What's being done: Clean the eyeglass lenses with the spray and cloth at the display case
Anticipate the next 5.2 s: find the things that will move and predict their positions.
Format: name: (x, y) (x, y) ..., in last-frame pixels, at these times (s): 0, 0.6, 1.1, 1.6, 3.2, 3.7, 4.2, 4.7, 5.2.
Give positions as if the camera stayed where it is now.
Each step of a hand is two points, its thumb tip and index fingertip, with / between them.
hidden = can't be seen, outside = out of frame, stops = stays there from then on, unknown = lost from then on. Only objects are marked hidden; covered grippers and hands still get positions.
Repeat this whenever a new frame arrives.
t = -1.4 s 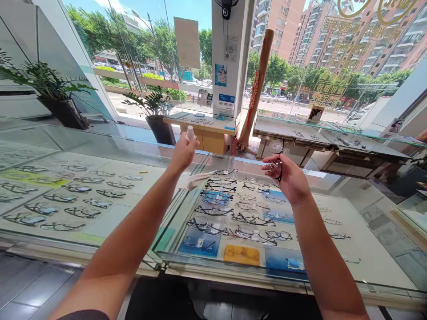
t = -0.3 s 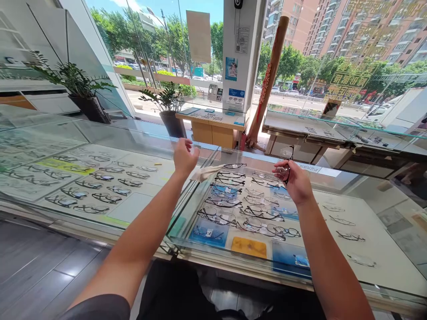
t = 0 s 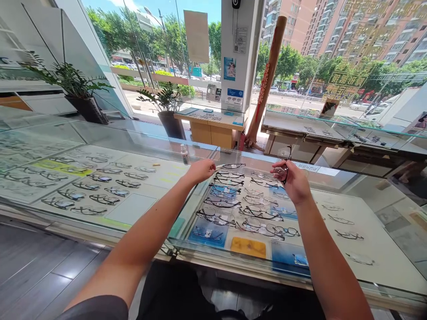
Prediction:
beige cleaning cloth: (216, 168) (209, 164) (207, 161) (244, 147) (266, 167) (266, 168) (261, 167) (265, 165) (261, 163)
black-rimmed eyeglasses: (285, 165) (284, 166) (284, 165) (285, 136) (279, 139) (280, 139) (276, 139) stops
left hand: (214, 172)/(213, 170) (208, 165)/(206, 164) (210, 148)/(209, 152) (247, 123)/(246, 130) (273, 147)/(273, 162) (270, 145)/(273, 156) (271, 145)/(270, 154) (274, 148)/(273, 156) (272, 147)/(274, 147)
right hand: (286, 161)/(278, 166) (286, 161)/(278, 166) (285, 161)/(277, 166) (291, 132)/(283, 140) (276, 139)/(266, 143) (275, 140)/(264, 144) (268, 146)/(262, 141) (273, 143)/(263, 137) (272, 143)/(270, 144)

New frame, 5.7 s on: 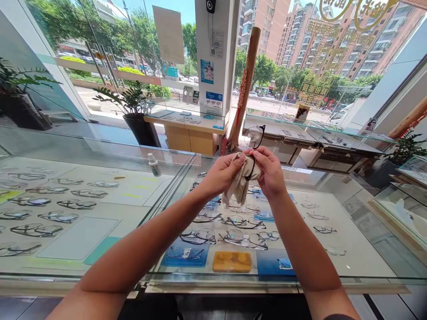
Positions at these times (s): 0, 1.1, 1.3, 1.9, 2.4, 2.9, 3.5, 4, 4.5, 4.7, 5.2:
beige cleaning cloth: (241, 180) (242, 172) (242, 174) (241, 175) (239, 171) (240, 177) (238, 177) (228, 161) (228, 163) (230, 162) (232, 159)
black-rimmed eyeglasses: (254, 152) (254, 149) (254, 149) (255, 148) (255, 150) (254, 150) (253, 150) (250, 156) (244, 160) (243, 160) (239, 162)
left hand: (249, 158)/(251, 167) (254, 164)/(253, 156) (253, 160)/(252, 152) (251, 165)/(256, 158) (250, 160)/(250, 151) (249, 163)/(254, 164) (246, 153)/(248, 163) (225, 135)/(231, 149) (240, 149)/(239, 153) (243, 153)/(242, 150) (243, 151)/(237, 151)
right hand: (254, 152)/(252, 155) (253, 151)/(253, 154) (251, 152)/(252, 156) (255, 150)/(255, 153) (251, 153)/(251, 156) (255, 150)/(254, 154) (251, 152)/(250, 154) (253, 154)/(253, 159) (245, 158)/(244, 163) (242, 160)/(240, 163) (237, 166)/(235, 167)

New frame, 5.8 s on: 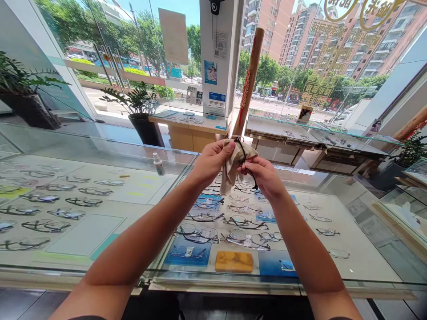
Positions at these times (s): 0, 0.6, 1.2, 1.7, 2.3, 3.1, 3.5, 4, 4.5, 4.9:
beige cleaning cloth: (234, 164) (233, 166) (235, 165) (231, 170) (234, 160) (237, 171) (242, 179) (244, 178) (240, 174) (228, 161)
black-rimmed eyeglasses: (246, 163) (245, 164) (250, 162) (244, 165) (246, 162) (261, 150) (257, 151) (259, 150) (259, 150) (249, 159)
left hand: (238, 144)/(240, 153) (246, 153)/(238, 154) (240, 152)/(242, 156) (242, 149)/(234, 158) (246, 156)/(241, 150) (240, 146)/(243, 158) (252, 155)/(253, 166) (259, 168)/(255, 167) (243, 147)/(243, 162) (228, 135)/(232, 148)
right hand: (244, 164)/(243, 166) (244, 165)/(240, 167) (250, 162)/(248, 166) (242, 167)/(240, 170) (244, 164)/(241, 165) (263, 150)/(261, 153) (256, 152)/(255, 156) (258, 151)/(257, 156) (259, 151)/(257, 154) (250, 159)/(248, 162)

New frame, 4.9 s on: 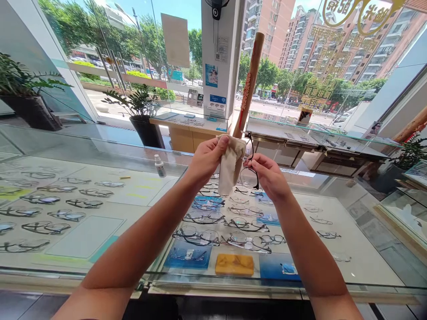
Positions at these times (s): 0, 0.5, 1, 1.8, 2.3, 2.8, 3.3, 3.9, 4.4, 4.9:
beige cleaning cloth: (230, 164) (232, 168) (231, 172) (236, 169) (236, 170) (234, 167) (229, 146) (246, 154) (244, 157) (210, 162)
black-rimmed eyeglasses: (250, 161) (250, 162) (248, 165) (249, 165) (251, 167) (257, 160) (255, 162) (257, 165) (255, 160) (265, 154)
left hand: (230, 137)/(233, 150) (236, 143)/(238, 156) (241, 147)/(240, 161) (252, 157)/(241, 161) (242, 145)/(238, 160) (233, 137)/(232, 145) (223, 135)/(220, 140) (248, 165)/(246, 163) (237, 144)/(244, 146) (213, 134)/(205, 139)
right hand: (252, 161)/(250, 164) (251, 161)/(250, 169) (246, 166)/(246, 173) (247, 166)/(247, 174) (249, 164)/(250, 172) (258, 158)/(257, 166) (254, 157)/(253, 164) (259, 156)/(257, 163) (255, 156)/(252, 163) (268, 151)/(265, 157)

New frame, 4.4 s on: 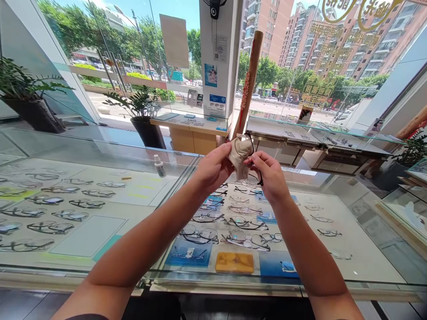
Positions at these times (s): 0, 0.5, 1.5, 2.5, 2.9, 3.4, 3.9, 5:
beige cleaning cloth: (241, 156) (207, 162) hidden hidden hidden hidden hidden hidden
black-rimmed eyeglasses: (252, 158) (262, 152) (260, 159) (257, 161) (245, 142) stops
left hand: (234, 142)/(241, 145) (209, 134)/(202, 138) unknown
right hand: (252, 155)/(249, 162) (264, 149)/(263, 155) (259, 157)/(260, 161) (262, 159)/(261, 163) (255, 158)/(272, 137) (261, 153)/(276, 137) stops

